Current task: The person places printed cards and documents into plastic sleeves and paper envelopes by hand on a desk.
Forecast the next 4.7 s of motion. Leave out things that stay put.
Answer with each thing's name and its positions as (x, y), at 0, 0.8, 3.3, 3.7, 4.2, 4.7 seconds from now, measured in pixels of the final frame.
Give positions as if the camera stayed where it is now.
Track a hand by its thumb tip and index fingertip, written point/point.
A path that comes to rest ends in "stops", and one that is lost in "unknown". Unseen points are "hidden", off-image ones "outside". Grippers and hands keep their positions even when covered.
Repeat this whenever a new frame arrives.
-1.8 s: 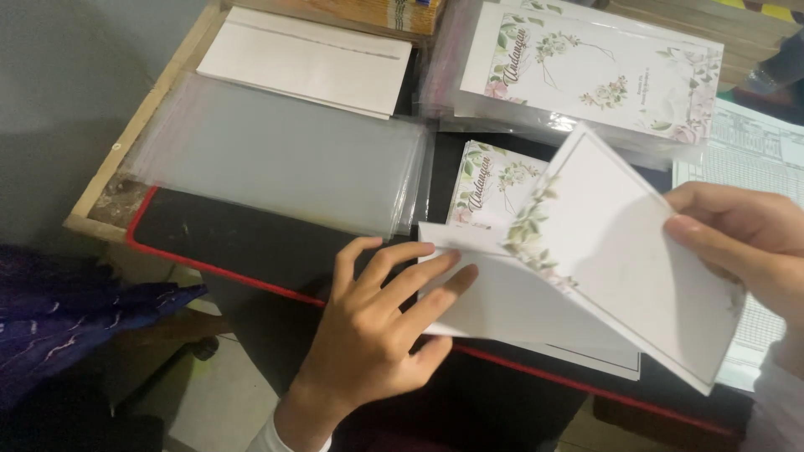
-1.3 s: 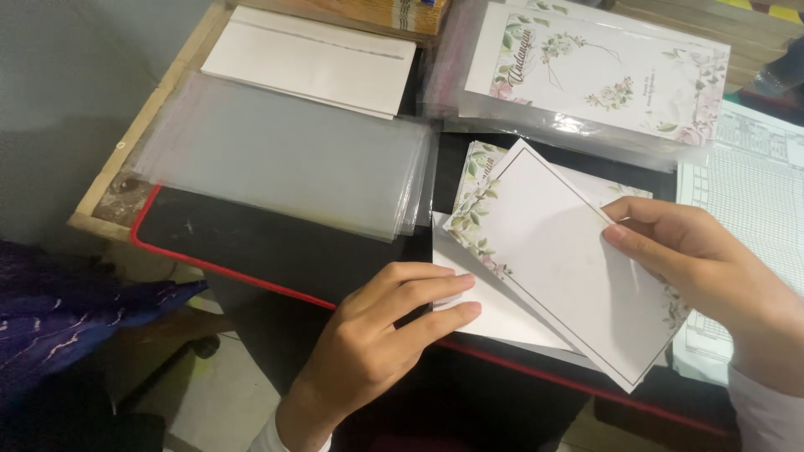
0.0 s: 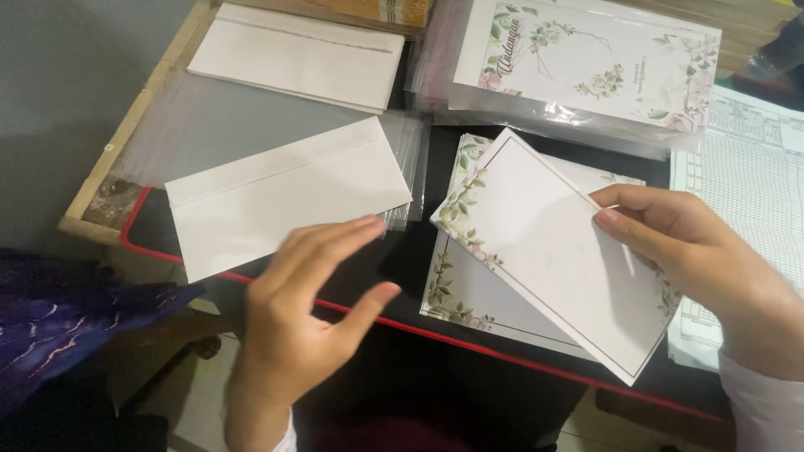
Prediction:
floral invitation card: (563, 251) (542, 284) (529, 206) (544, 258) (549, 255) (543, 252)
left hand: (388, 277)/(377, 227) (471, 312)/(450, 219) (406, 283)/(310, 181) (475, 256)/(427, 155) (493, 303)/(477, 254) (505, 305)/(476, 249)
right hand: (601, 217)/(568, 225) (578, 267)/(541, 228) unknown

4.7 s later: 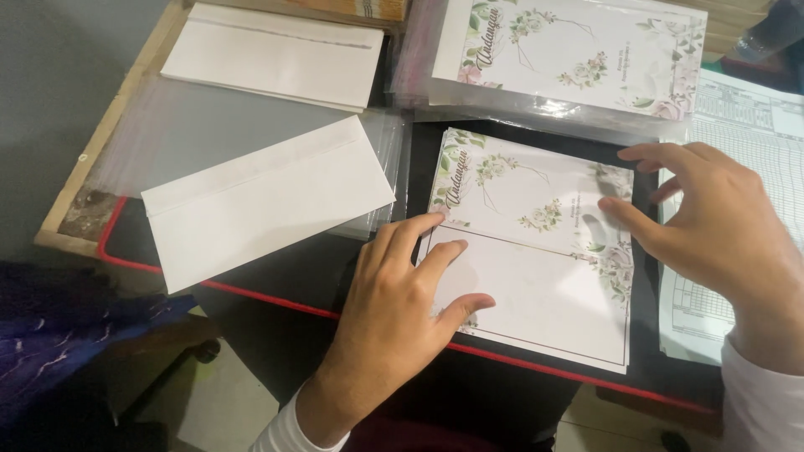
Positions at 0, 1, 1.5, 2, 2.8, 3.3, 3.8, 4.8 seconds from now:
left hand: (491, 301)/(461, 245) (490, 347)/(462, 240) (493, 329)/(463, 239) (480, 310)/(463, 235) (469, 299)/(459, 236) (470, 302)/(468, 228) (469, 301)/(462, 226) (473, 304)/(458, 217)
right hand: (603, 207)/(621, 164) (594, 186)/(605, 169) (597, 183)/(601, 168) (588, 193)/(606, 163) (598, 190)/(618, 167) (605, 183)/(618, 165) (643, 161)/(640, 151) (478, 282)/(463, 228)

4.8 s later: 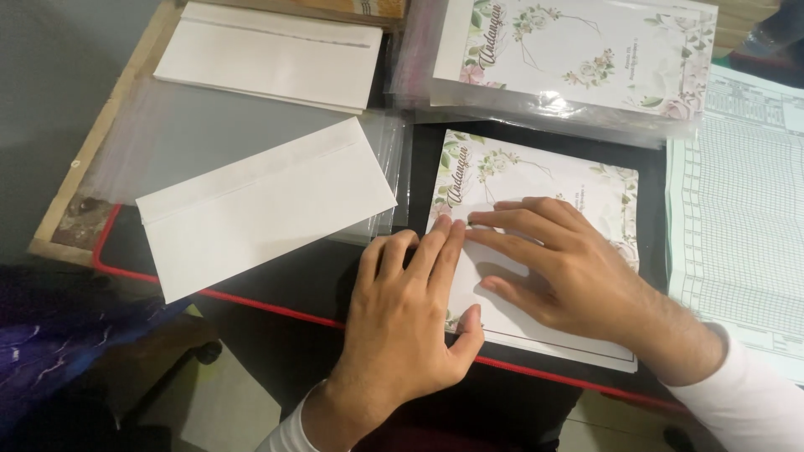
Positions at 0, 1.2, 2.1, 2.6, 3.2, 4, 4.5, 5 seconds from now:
left hand: (476, 310)/(460, 221) (474, 312)/(453, 226) (476, 311)/(457, 224) (479, 309)/(461, 224) (478, 311)/(461, 222) (477, 307)/(466, 219) (483, 308)/(490, 229) (556, 316)/(563, 247)
right hand: (481, 287)/(465, 232) (493, 259)/(498, 241) (630, 290)/(639, 286) (507, 309)/(521, 242) (538, 343)/(558, 256) (557, 321)/(582, 264) (557, 318)/(579, 259) (557, 319)/(577, 257)

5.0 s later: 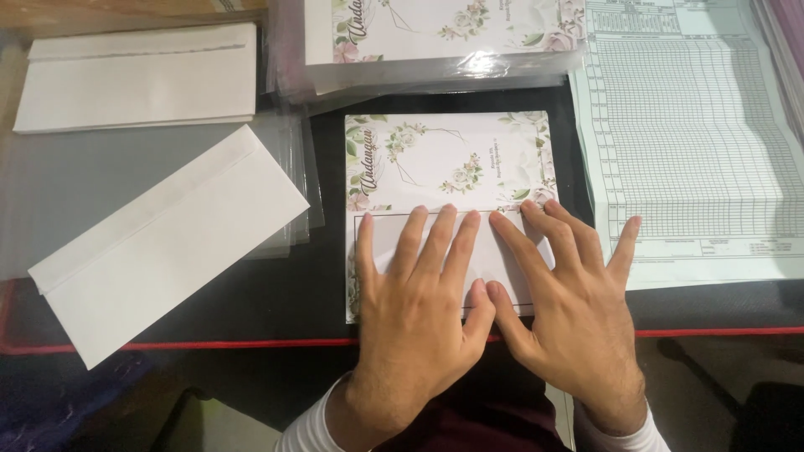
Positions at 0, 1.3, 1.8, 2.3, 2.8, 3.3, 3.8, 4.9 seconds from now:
white paper envelope: (168, 241) (168, 241) (168, 241) (168, 241) (168, 241) (173, 236) (174, 246) (194, 241)
left hand: (481, 283)/(473, 212) (467, 282)/(461, 206) (470, 282)/(458, 202) (472, 282)/(455, 199) (420, 268)/(353, 219) (104, 296)/(0, 291) (82, 294)/outside (102, 269)/(28, 269)
right hand: (487, 284)/(493, 218) (483, 273)/(493, 204) (477, 277)/(482, 203) (474, 280)/(491, 199) (474, 279)/(469, 206) (477, 287)/(471, 213) stops

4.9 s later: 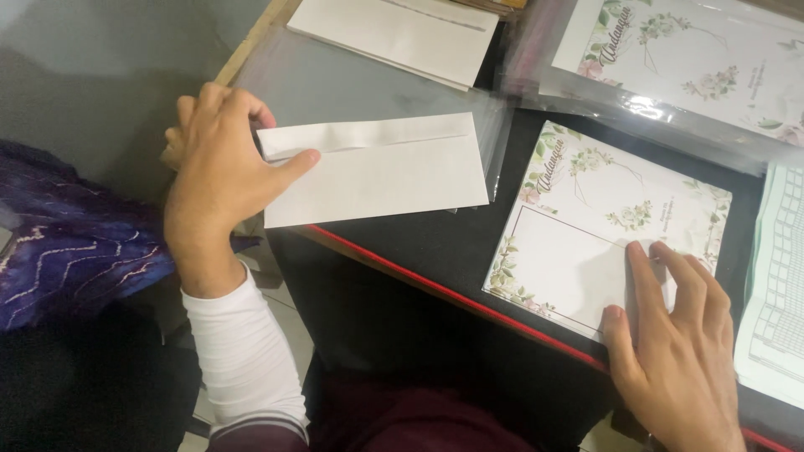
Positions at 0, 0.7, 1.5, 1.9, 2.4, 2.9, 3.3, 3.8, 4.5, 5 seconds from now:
white paper envelope: (373, 169) (438, 167) (565, 283) (561, 293) (534, 278) (620, 247) (663, 228) (661, 232) (489, 62) (379, 2)
pale green printed form: hidden hidden hidden hidden (484, 241) (401, 220) (402, 197) stops
left hand: (312, 158)/(266, 134) (302, 232)/(279, 233) (473, 291)/(470, 242) (477, 307)/(480, 293) (482, 306)/(458, 304) (369, 197)/(372, 214) (470, 235)/(447, 159) (531, 311)/(527, 234) (406, 139)/(427, 56) (339, 56)/outside
right hand: (616, 313)/(635, 252) (630, 280)/(638, 252) (570, 322)/(561, 341) (584, 319)/(567, 328) (575, 298)/(550, 273) (654, 276)/(667, 230) (679, 276)/(713, 211) (673, 274)/(696, 207) (671, 300)/(688, 224) (664, 290)/(679, 228)

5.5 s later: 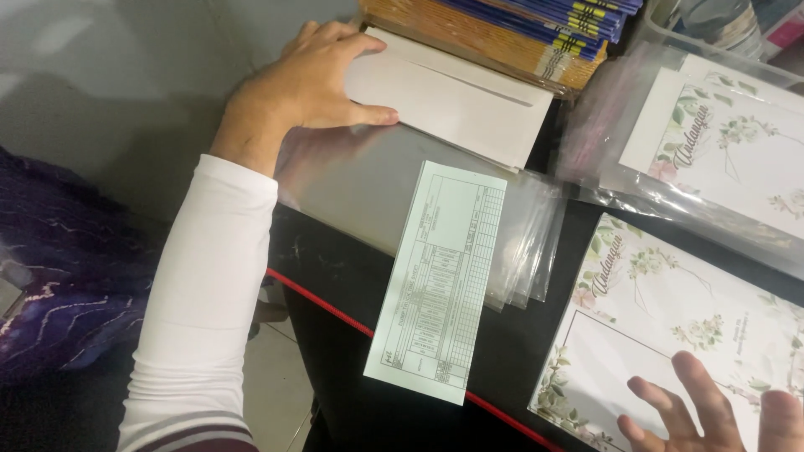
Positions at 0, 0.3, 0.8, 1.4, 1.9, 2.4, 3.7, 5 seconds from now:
white paper envelope: (440, 100) (440, 98) (436, 96) (451, 113) stops
pale green printed form: (436, 280) (436, 280) (436, 280) (436, 280) (434, 264) (417, 255) (666, 355) (542, 348)
left hand: (393, 121)/(381, 43) (396, 112)/(389, 48) (403, 119)/(391, 46) (459, 111)/(414, 112) (420, 350)/(356, 324) (371, 363)/(357, 323) (514, 427)/(502, 422) outside
right hand: (793, 451)/(782, 379) outside/(773, 387) outside/(759, 394) outside/(744, 398) outside/(743, 411) outside outside/(653, 396) outside/(728, 400)

